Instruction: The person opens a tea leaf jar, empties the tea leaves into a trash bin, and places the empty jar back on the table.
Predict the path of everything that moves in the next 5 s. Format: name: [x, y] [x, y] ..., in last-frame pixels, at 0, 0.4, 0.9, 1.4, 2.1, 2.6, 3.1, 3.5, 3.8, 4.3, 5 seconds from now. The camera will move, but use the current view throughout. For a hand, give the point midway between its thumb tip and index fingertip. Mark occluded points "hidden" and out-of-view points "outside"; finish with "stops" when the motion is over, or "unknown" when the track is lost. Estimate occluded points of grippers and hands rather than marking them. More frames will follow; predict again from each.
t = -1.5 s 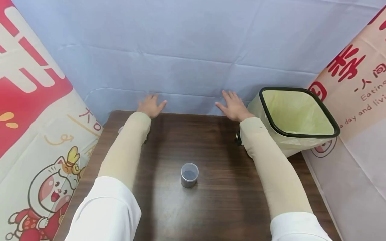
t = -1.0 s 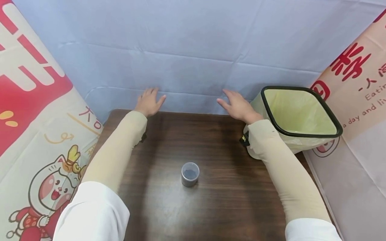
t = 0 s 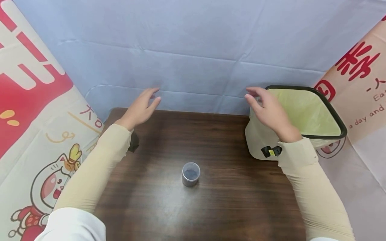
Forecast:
trash bin with yellow liner and black rim: [298, 120] [298, 120] [298, 120] [298, 120] [298, 120] [283, 117] [285, 118] [287, 120] [285, 121] [270, 119] [247, 116]
left hand: [165, 93] [157, 103] [152, 134] [163, 154] [189, 174] [194, 176] stops
right hand: [250, 93] [267, 96] [284, 101] [348, 101] [364, 124] [350, 133] [342, 132] [341, 133] [336, 132] [320, 128] [292, 123]

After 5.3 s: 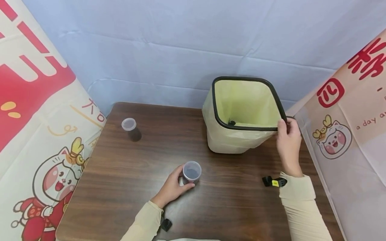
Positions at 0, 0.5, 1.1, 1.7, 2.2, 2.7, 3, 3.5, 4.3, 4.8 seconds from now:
trash bin with yellow liner and black rim: [241, 114] [227, 113] [222, 111] stops
round translucent jar lid: [192, 170] [193, 170] [193, 170] [195, 170] [196, 169] [199, 168] [202, 167] [204, 169] stops
right hand: [285, 120] [268, 117] [261, 117] [269, 122] [262, 138] [236, 149] [226, 155] [213, 166] [206, 171] [206, 172]

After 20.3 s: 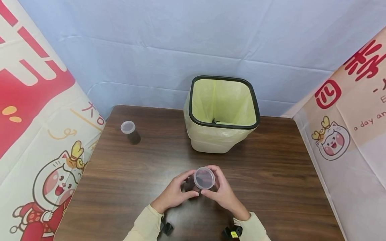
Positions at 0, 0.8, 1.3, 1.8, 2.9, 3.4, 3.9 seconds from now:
round translucent jar lid: [204, 179] [203, 179] [204, 178] [204, 179] [207, 174] [219, 166] [226, 165]
right hand: [207, 178] [207, 177] [208, 177] [208, 178] [211, 173] [222, 164] [228, 163]

